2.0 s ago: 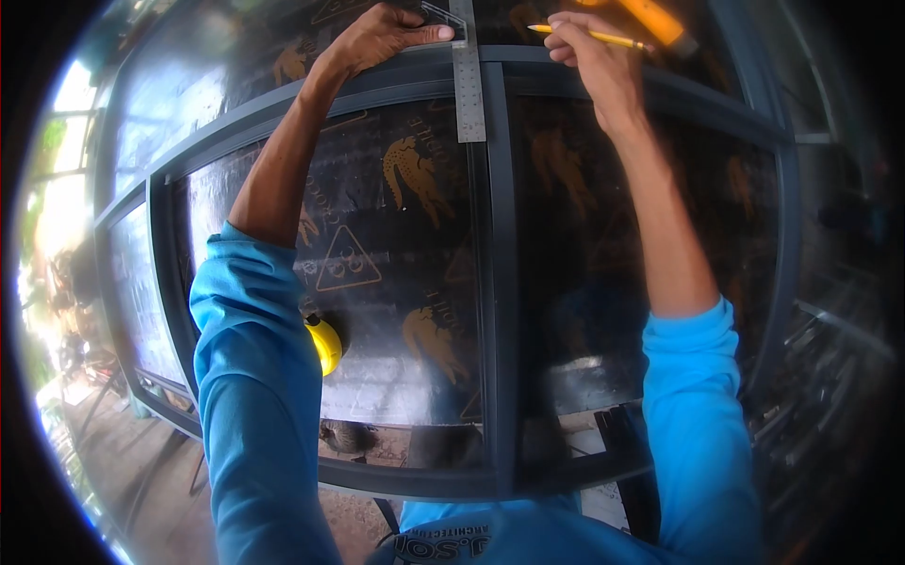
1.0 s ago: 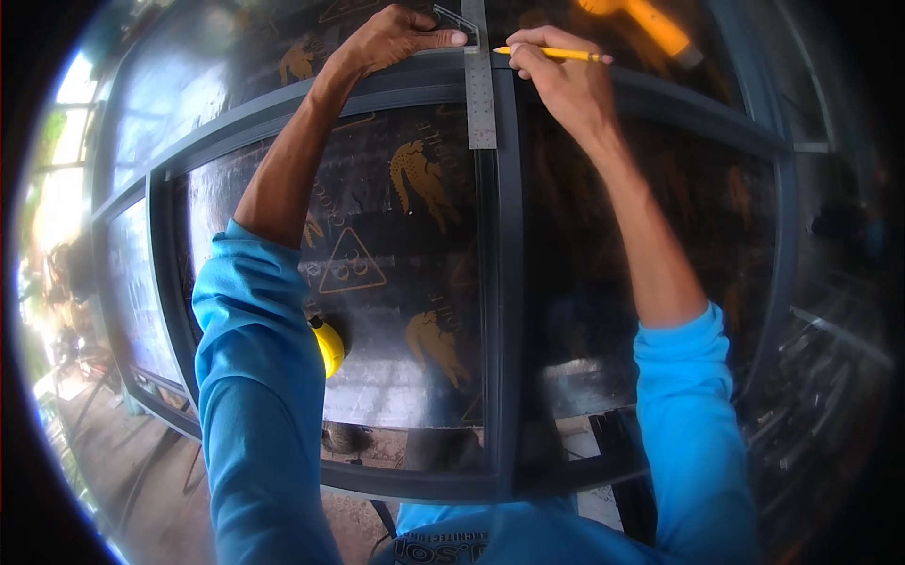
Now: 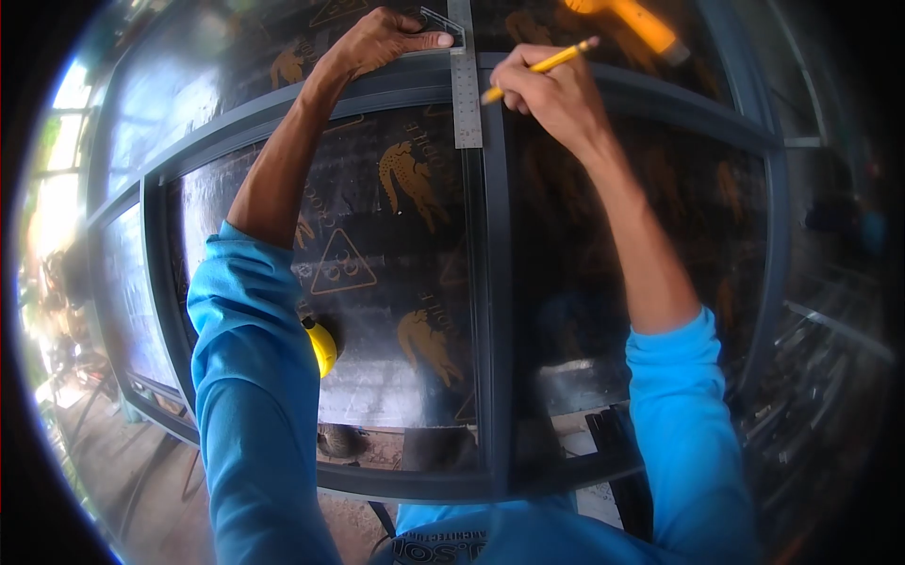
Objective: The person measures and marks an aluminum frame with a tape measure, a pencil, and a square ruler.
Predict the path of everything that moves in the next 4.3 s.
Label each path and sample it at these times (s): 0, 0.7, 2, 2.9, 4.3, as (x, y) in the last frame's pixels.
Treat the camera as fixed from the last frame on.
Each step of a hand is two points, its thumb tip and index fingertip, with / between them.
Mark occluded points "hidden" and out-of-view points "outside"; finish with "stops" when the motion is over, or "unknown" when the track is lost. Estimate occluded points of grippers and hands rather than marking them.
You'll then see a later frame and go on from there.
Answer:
metal combination square: (462, 56) (237, 313) (444, 42) (461, 56) (459, 56)
yellow pencil: (540, 69) (550, 502) (658, 342) (499, 59) (491, 60)
left hand: (444, 46)/(430, 51) (211, 317)/(213, 335) (427, 15)/(404, 43) (439, 46)/(422, 55) (430, 47)/(412, 56)
right hand: (509, 62)/(506, 72) (526, 482)/(523, 464) (636, 328)/(624, 327) (515, 61)/(512, 49) (499, 52)/(506, 47)

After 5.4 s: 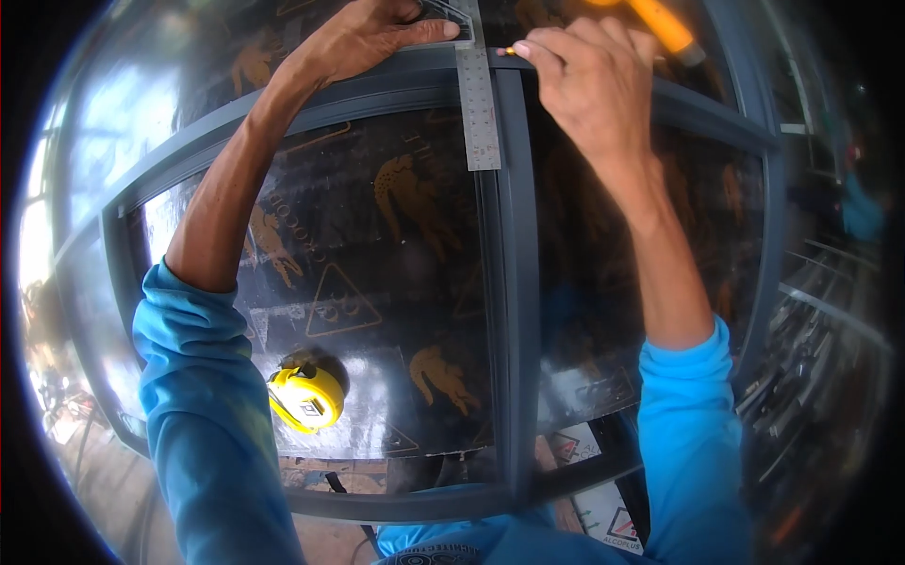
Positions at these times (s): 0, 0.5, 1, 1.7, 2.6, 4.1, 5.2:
metal combination square: (471, 51) (470, 51) (468, 51) (468, 53) (467, 54) (467, 49) (218, 493)
yellow pencil: (515, 51) (589, 63) (667, 87) (581, 86) (579, 89) (674, 160) (311, 450)
left hand: (447, 39)/(410, 48) (446, 38)/(407, 48) (455, 34)/(410, 48) (452, 36)/(414, 46) (449, 37)/(403, 46) (457, 32)/(405, 47) (227, 514)/(238, 511)
right hand: (523, 45)/(531, 40) (642, 33)/(645, 31) (671, 33)/(619, 62) (534, 66)/(527, 65) (532, 73)/(527, 69) (668, 123)/(644, 113) (294, 448)/(301, 420)

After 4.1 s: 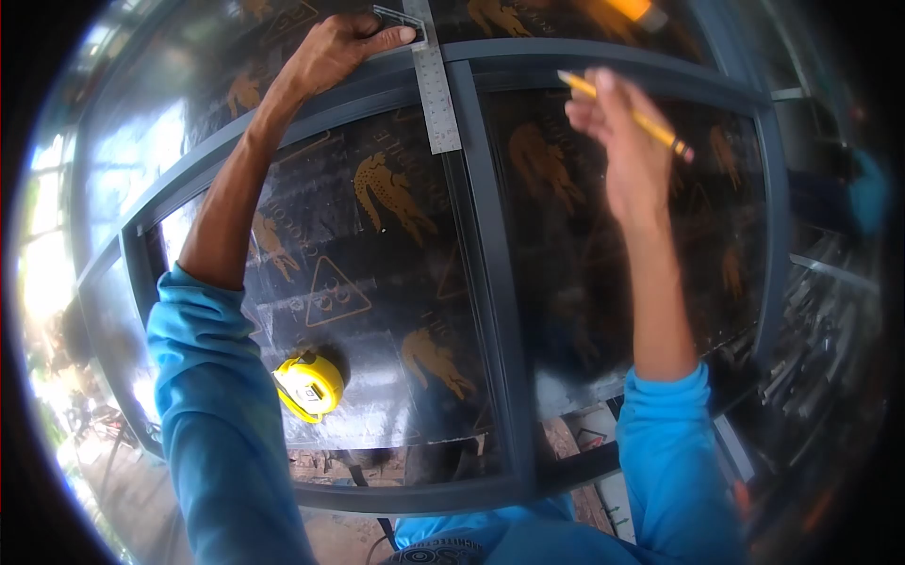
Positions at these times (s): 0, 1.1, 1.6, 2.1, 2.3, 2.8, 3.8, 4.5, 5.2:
metal combination square: (426, 51) (232, 483) (205, 405) (189, 346) stops
yellow pencil: (626, 114) (305, 428) (278, 357) (190, 385) (161, 394) (145, 313) (148, 182) (157, 167) (143, 180)
yellow tape measure: (308, 384) (308, 384) (317, 381) (234, 400) (178, 417) (138, 407) (169, 214) (191, 183) (172, 188)
left hand: (407, 37)/(368, 58) (239, 504)/(251, 502) (197, 422)/(204, 417) (178, 417)/(201, 390) (146, 423)/(150, 393) (93, 341)/(96, 334) (80, 286)/(86, 283) (89, 296)/(89, 286) (141, 282)/(127, 240)
right hand: (608, 78)/(589, 76) (291, 427)/(297, 399) (269, 368)/(290, 357) (216, 421)/(221, 393) (153, 385)/(170, 374) (131, 386)/(146, 365) (150, 213)/(173, 207) (155, 207)/(181, 181) (144, 216)/(165, 196)

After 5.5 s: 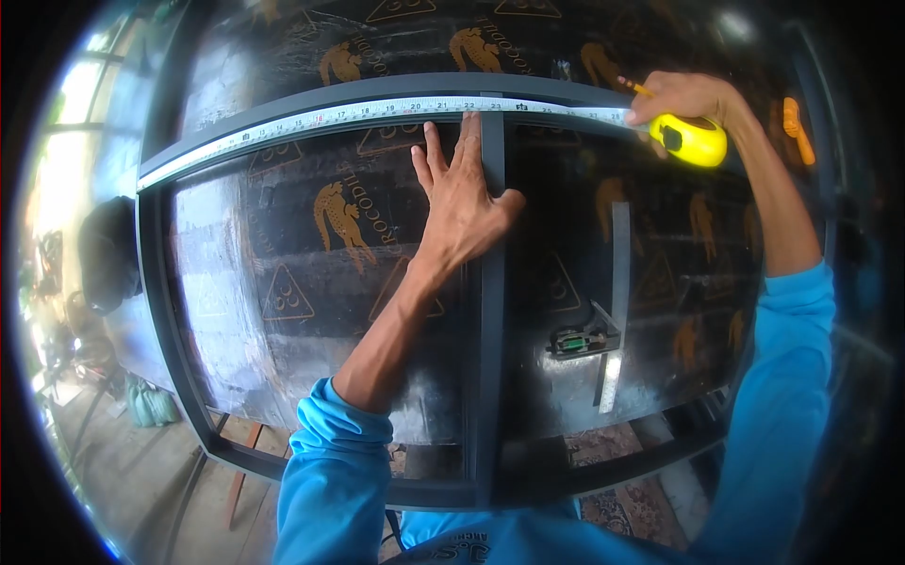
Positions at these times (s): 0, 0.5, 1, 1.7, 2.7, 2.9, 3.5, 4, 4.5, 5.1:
left hand: (509, 200)/(469, 113) (432, 142)/(404, 131) (235, 129)/(258, 129) (230, 128)/(248, 128) (512, 218)/(472, 130) (511, 218)/(473, 130) (513, 215)/(474, 129) (516, 213)/(474, 130) (516, 209)/(472, 130) (520, 210)/(464, 129)

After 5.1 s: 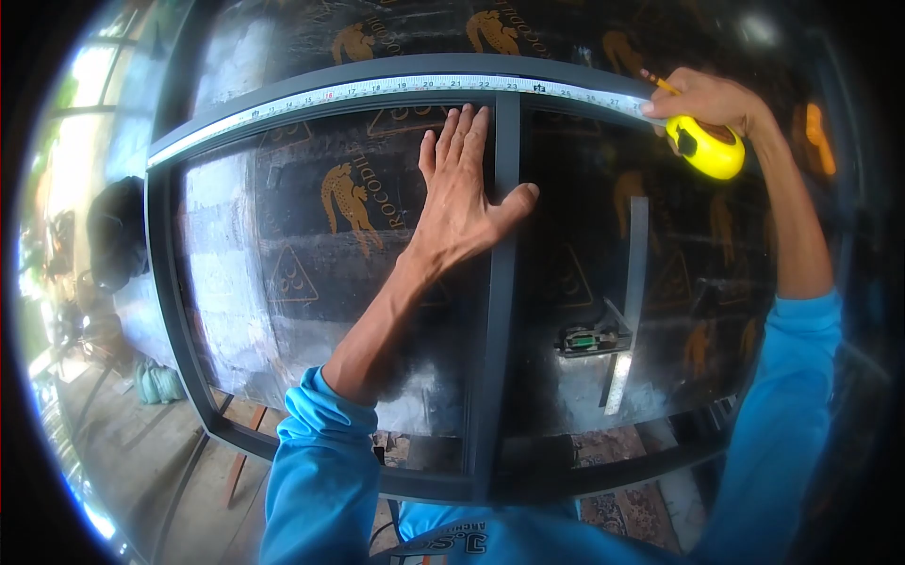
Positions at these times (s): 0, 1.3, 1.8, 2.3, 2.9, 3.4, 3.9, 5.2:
metal combination square: (635, 308) (635, 308) (635, 308) (621, 317) (784, 416) (417, 399) (405, 118) outside
yellow pencil: (665, 85) (769, 198) (743, 370) (632, 373) (728, 504) (535, 527) (473, 348) outside
yellow tape measure: (706, 147) (760, 261) (705, 397) (722, 369) stops
left hand: (535, 199)/(479, 112) (512, 185)/(465, 111) (467, 159)/(423, 109) (579, 369)/(599, 338) outside/(701, 562) (379, 482)/(399, 464) (353, 69)/(333, 114) unknown
right hand: (648, 122)/(654, 110) (746, 213)/(730, 224) (742, 364)/(732, 357) (597, 380)/(621, 374) (703, 498)/(724, 457) (499, 543)/(513, 509) (436, 365)/(443, 328) outside

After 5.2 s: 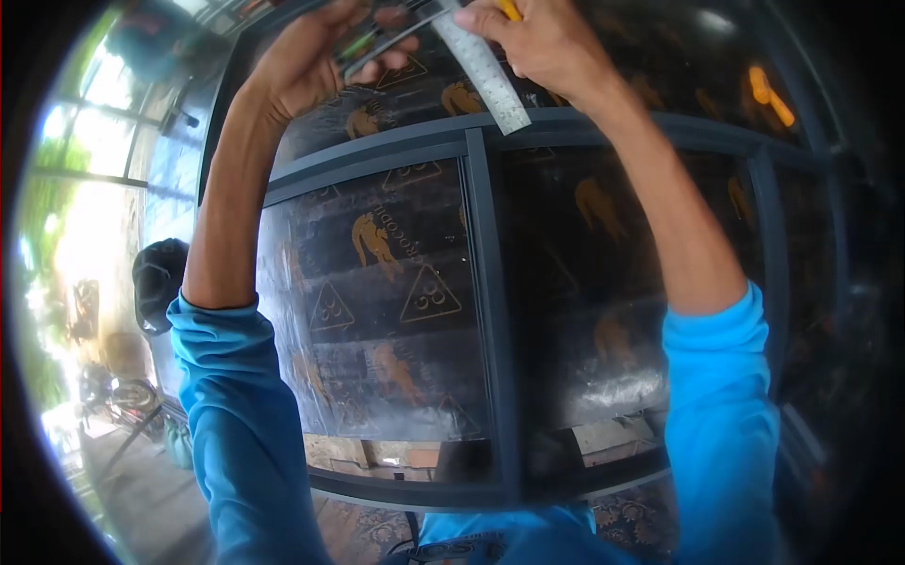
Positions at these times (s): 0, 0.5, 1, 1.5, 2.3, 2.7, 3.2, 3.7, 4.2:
metal combination square: (452, 25) (432, 82) (452, 114) stops
yellow pencil: (509, 11) (481, 65) (589, 102) (534, 92) (530, 91) (530, 92) (507, 102) stops
left hand: outside/(407, 18) (427, 77)/(412, 72) (450, 117)/(434, 104) stops
right hand: (462, 18)/(478, 15) (448, 61)/(461, 87) (601, 67)/(564, 97) (509, 94)/(503, 89) (508, 92)/(498, 89) (506, 94)/(500, 90) (482, 101)/(476, 104) (481, 101)/(475, 105) (483, 108)/(478, 113)

